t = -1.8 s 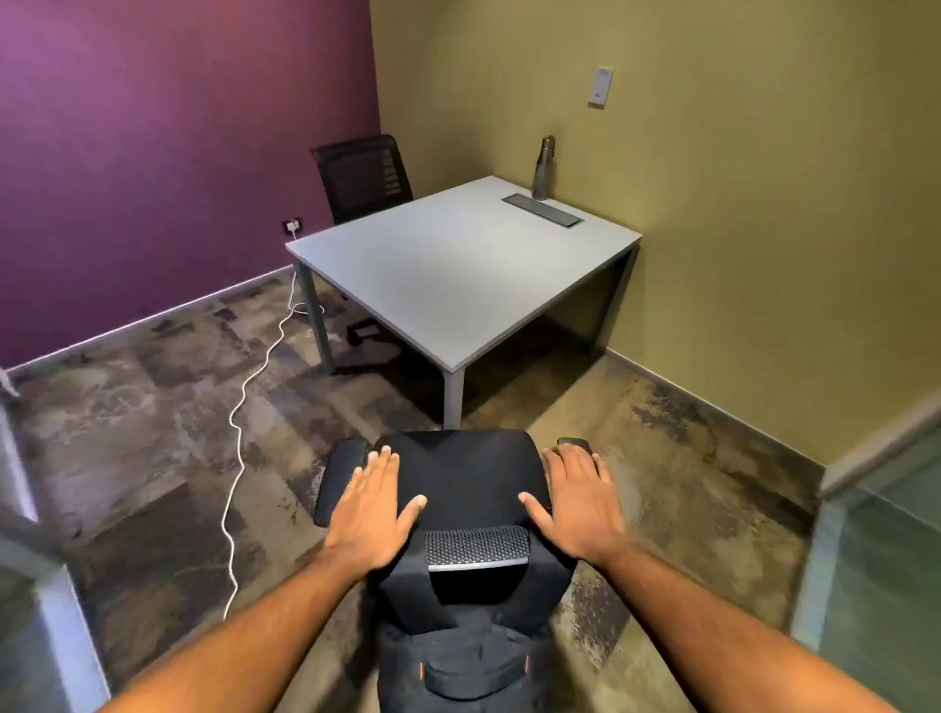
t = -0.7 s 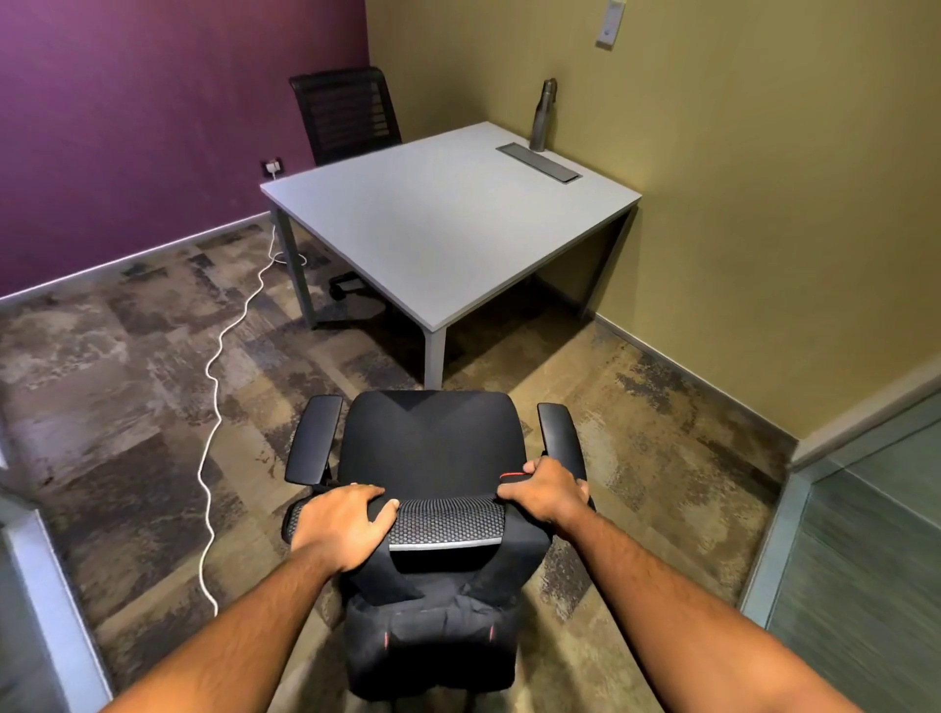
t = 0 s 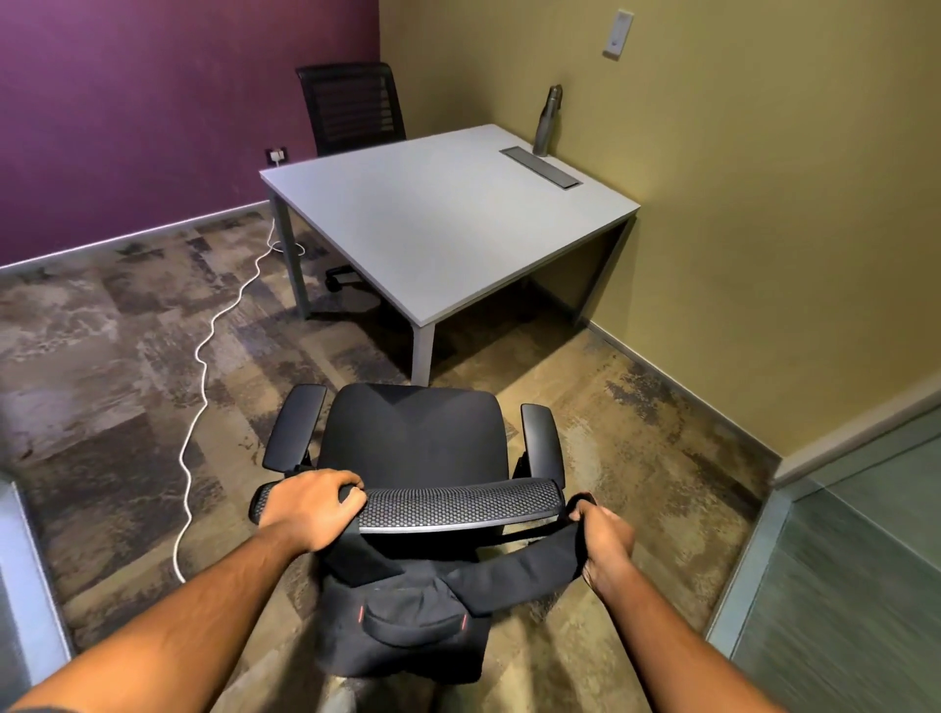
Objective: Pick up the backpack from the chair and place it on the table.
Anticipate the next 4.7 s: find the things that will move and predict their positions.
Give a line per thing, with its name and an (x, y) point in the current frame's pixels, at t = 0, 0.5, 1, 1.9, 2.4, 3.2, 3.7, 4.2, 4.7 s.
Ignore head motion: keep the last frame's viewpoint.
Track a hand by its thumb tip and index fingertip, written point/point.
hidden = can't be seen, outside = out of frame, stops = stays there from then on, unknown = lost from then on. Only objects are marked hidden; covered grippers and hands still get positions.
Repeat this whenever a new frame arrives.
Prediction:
black Lenovo backpack: (407, 620) (371, 637) (357, 638) (302, 666) outside outside (682, 702) (737, 544) (763, 429)
left hand: (360, 485)/(364, 480) (359, 492)/(362, 487) (356, 493)/(350, 496) (240, 490)/(236, 495) (293, 633)/(303, 643) (532, 638)/(527, 651) (675, 591)/(662, 598) (732, 486)/(713, 489) (757, 388)/(744, 392)
right hand: (572, 525)/(578, 522) (532, 542)/(544, 549) (396, 606)/(402, 595) (328, 609)/(343, 620) (339, 647)/(359, 671) (551, 645)/(574, 684) (694, 609)/(698, 633) (741, 481)/(765, 507) (759, 390)/(781, 406)

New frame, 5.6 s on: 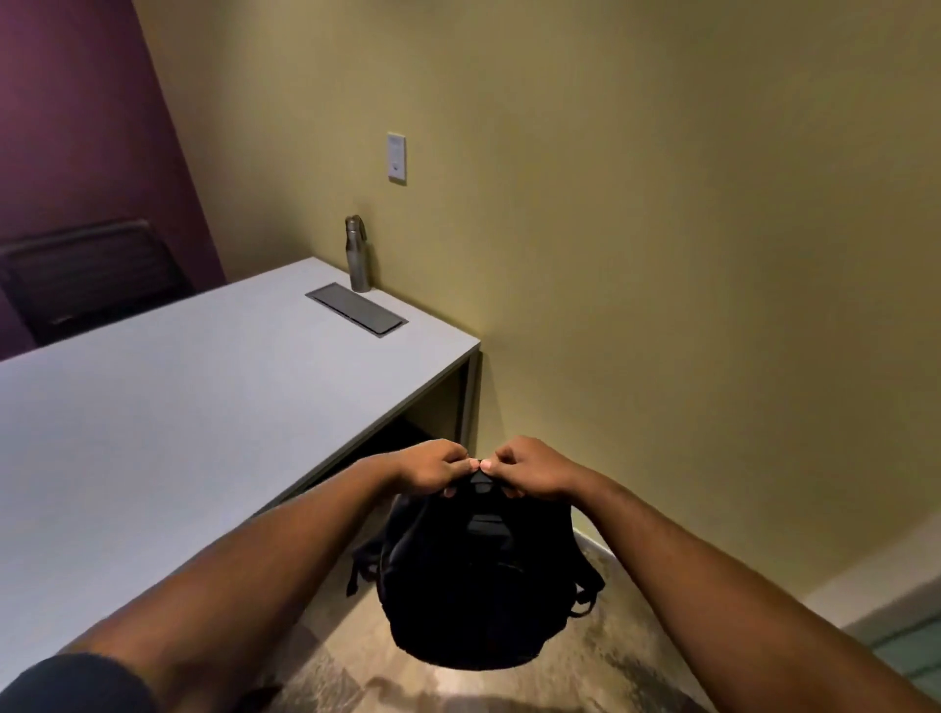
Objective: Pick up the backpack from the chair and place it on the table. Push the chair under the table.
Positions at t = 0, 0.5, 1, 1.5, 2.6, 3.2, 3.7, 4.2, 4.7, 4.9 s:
black Lenovo backpack: (478, 576) (462, 425) (464, 327) (423, 295) (413, 286) (414, 291) (420, 295) (426, 295) (427, 283) (422, 274)
left hand: (479, 461)/(460, 483) (464, 305)/(444, 319) (459, 209)/(449, 223) (424, 172)/(409, 188) (417, 183)/(412, 199) (341, 237)/(347, 254) (356, 258)/(366, 296) (366, 249)/(372, 292) (376, 240)/(370, 259) (384, 241)/(369, 243)
right hand: (481, 462)/(506, 485) (469, 305)/(483, 320) (459, 207)/(474, 223) (421, 175)/(431, 189) (419, 193)/(421, 199) (393, 203)/(396, 185) (391, 219)/(386, 195) (400, 221)/(395, 196) (399, 217)/(396, 190) (400, 219)/(400, 190)

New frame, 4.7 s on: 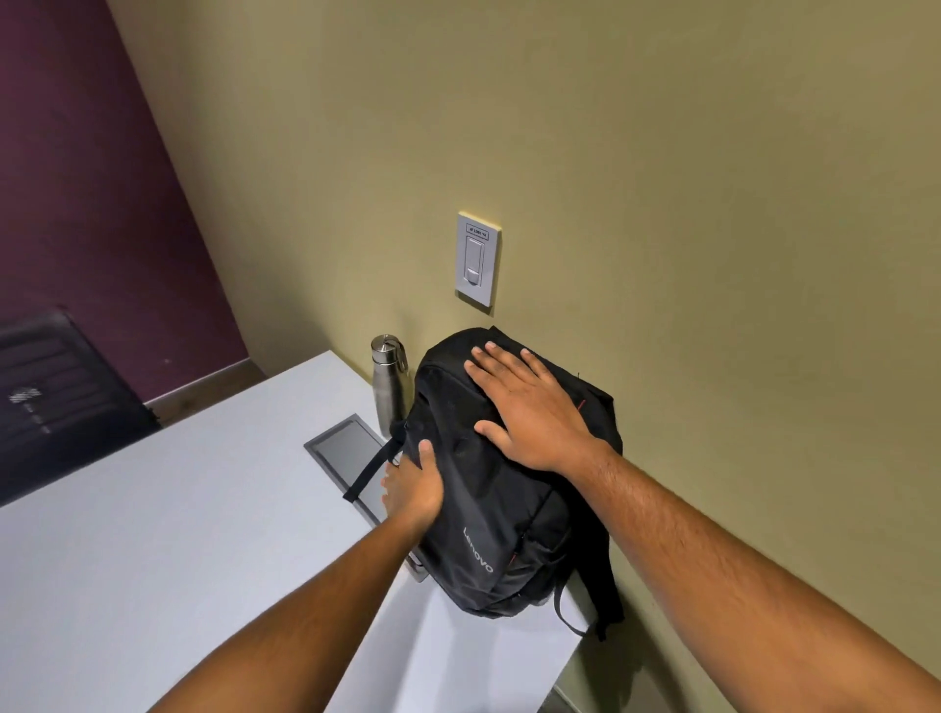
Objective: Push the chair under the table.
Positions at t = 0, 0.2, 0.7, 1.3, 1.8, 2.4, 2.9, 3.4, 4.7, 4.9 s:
left hand: (421, 440)/(407, 454) (437, 462)/(406, 442) (415, 529)/(380, 474) outside outside unknown
right hand: (475, 417)/(471, 354) (477, 432)/(482, 362) (476, 532)/(482, 448) outside/(505, 641) outside unknown

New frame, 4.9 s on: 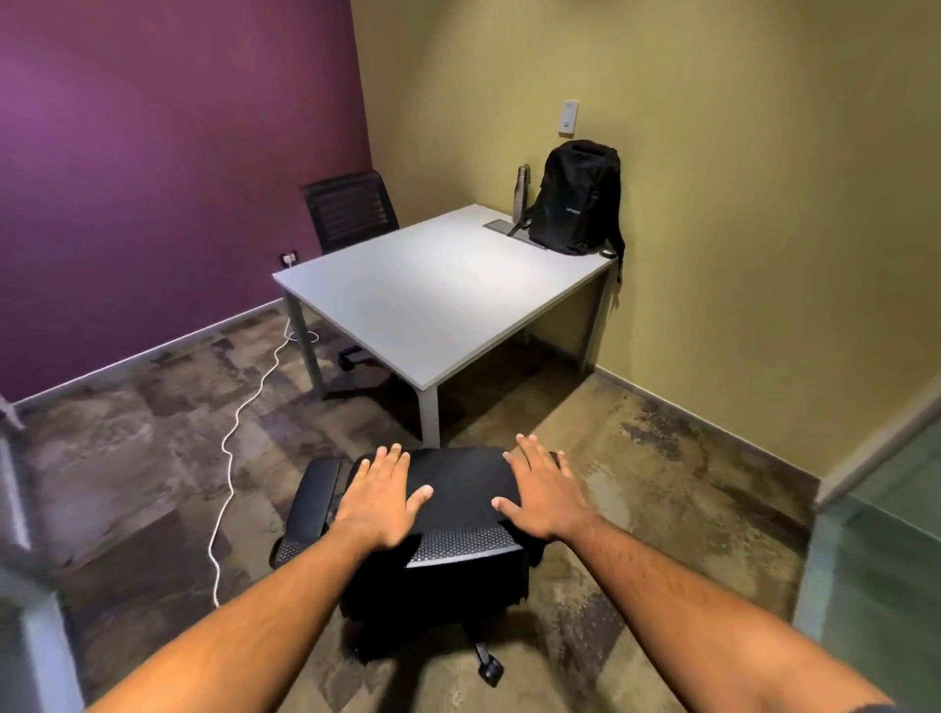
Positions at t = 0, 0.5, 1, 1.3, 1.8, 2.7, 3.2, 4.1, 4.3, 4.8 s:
black mesh-back office chair with armrests: (441, 523) (441, 523) (406, 520) (406, 525) (390, 551) (402, 679) outside (527, 629) (544, 583) (592, 501)
left hand: (425, 484)/(401, 450) (372, 526)/(354, 488) (393, 545)/(382, 525) (398, 574)/(382, 549) (391, 610)/(373, 581) outside/(367, 698) outside (498, 678)/(489, 627) (528, 629)/(516, 587) (590, 533)/(574, 515)
right hand: (494, 497)/(509, 448) (433, 531)/(459, 492) (425, 553)/(451, 522) (420, 569)/(452, 542) (411, 602)/(444, 566) outside/(460, 701) outside (523, 692)/(573, 680) (554, 637)/(590, 620) (625, 535)/(637, 522)

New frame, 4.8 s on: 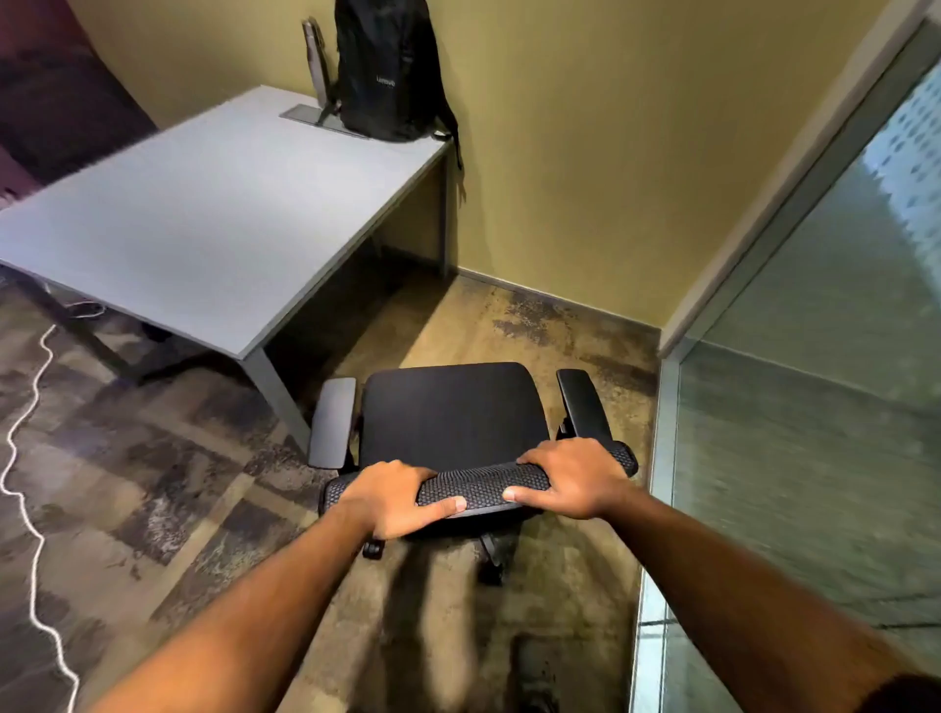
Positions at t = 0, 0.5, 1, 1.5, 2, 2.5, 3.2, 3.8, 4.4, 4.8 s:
black mesh-back office chair with armrests: (463, 456) (497, 364) (480, 292) (481, 242) (490, 210) (470, 191) (470, 170) (449, 168) (416, 168) (407, 168)
left hand: (465, 500)/(448, 473) (515, 392)/(482, 388) (513, 304)/(472, 316) (510, 244)/(470, 267) (520, 206)/(480, 236) (498, 185)/(461, 214) (494, 161)/(462, 192) (462, 160)/(427, 190) (424, 160)/(401, 192) (406, 163)/(374, 190)
right hand: (503, 489)/(516, 456) (538, 386)/(537, 368) (526, 288)/(524, 291) (518, 228)/(511, 239) (521, 198)/(506, 208) (498, 172)/(485, 185) (488, 150)/(472, 165) (458, 155)/(456, 165) (423, 149)/(417, 160) (412, 150)/(415, 162)

